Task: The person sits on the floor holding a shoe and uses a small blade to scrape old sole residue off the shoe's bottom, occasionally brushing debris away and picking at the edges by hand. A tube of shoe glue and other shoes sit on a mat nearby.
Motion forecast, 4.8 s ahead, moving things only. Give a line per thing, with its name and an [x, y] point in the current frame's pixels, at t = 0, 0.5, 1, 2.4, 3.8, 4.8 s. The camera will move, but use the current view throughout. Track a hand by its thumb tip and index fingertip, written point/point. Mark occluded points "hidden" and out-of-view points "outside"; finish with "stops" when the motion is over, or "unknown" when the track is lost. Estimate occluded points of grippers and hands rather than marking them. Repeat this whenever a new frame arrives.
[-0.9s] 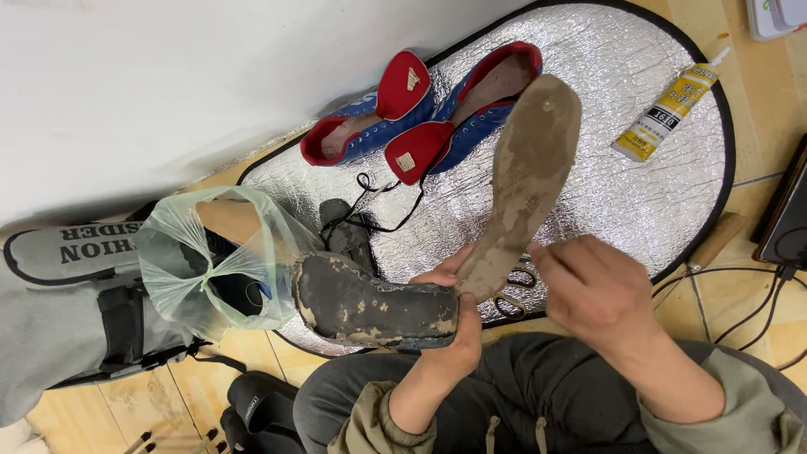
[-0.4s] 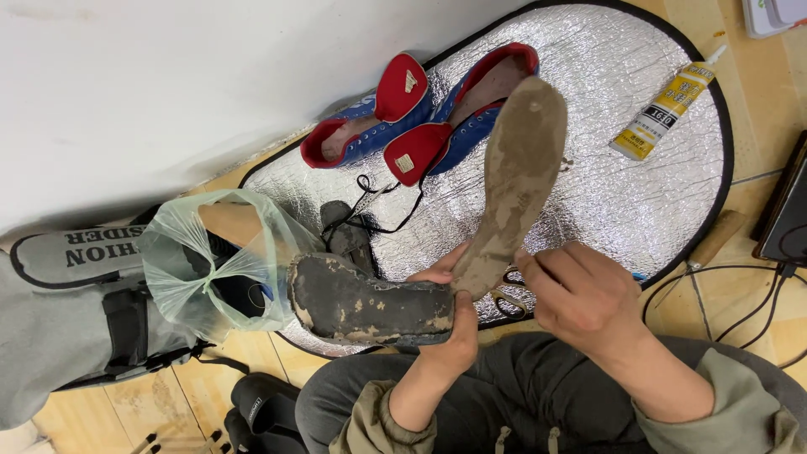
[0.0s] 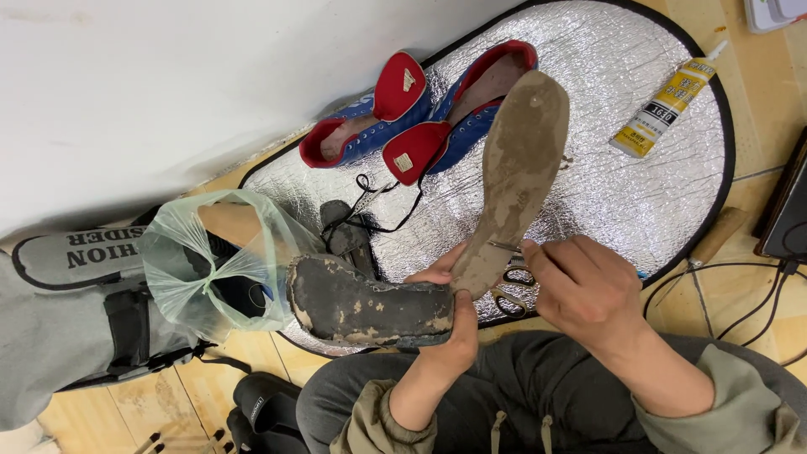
worn dark shoe with peeled-back brown sole: [398, 309] [399, 308] [398, 311] [399, 308] [410, 265] [407, 268]
small metal blade: [507, 247] [513, 239] [513, 235] [492, 261] [483, 271] [489, 271]
left hand: [467, 297]/[446, 279] [467, 295]/[453, 276] [467, 297]/[453, 278] [464, 295]/[442, 276] [470, 286]/[465, 249] [470, 282]/[457, 250]
right hand: [543, 253]/[528, 257] [558, 254]/[534, 234] [550, 263]/[529, 230] [530, 276]/[508, 274] [528, 294]/[507, 270] [535, 290]/[514, 270]

